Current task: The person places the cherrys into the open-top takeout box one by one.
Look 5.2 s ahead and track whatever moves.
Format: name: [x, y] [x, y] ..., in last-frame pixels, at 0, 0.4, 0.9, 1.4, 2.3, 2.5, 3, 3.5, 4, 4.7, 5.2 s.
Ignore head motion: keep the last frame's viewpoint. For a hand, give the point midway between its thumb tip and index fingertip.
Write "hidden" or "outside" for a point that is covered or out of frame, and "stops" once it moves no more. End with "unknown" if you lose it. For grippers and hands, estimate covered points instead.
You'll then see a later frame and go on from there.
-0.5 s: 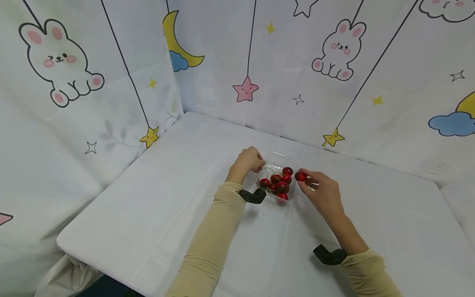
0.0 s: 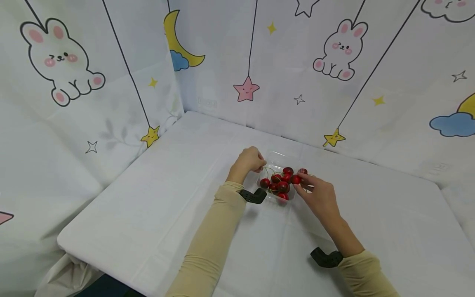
bright red cherry: [295, 179] [294, 180] [292, 180] [290, 181] [286, 183] [284, 184] [283, 184] hidden hidden [283, 180] [283, 180]
right hand: [298, 181] [296, 182] [295, 182] [293, 182] [288, 186] [287, 185] [287, 185] [286, 188] [287, 188] [307, 171] [313, 174]

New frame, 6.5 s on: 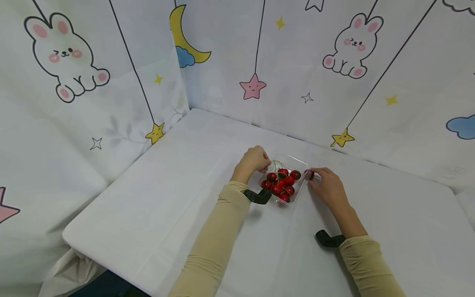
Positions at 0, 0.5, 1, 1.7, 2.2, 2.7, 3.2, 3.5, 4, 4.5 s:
dark red cherry: [310, 174] [310, 176] [312, 176] [316, 173] [318, 171] [320, 169] [317, 168] [316, 168] [312, 168] [309, 169]
right hand: [314, 177] [314, 178] [315, 177] [320, 175] [323, 173] [324, 171] [321, 170] [320, 169] [315, 170] [312, 170]

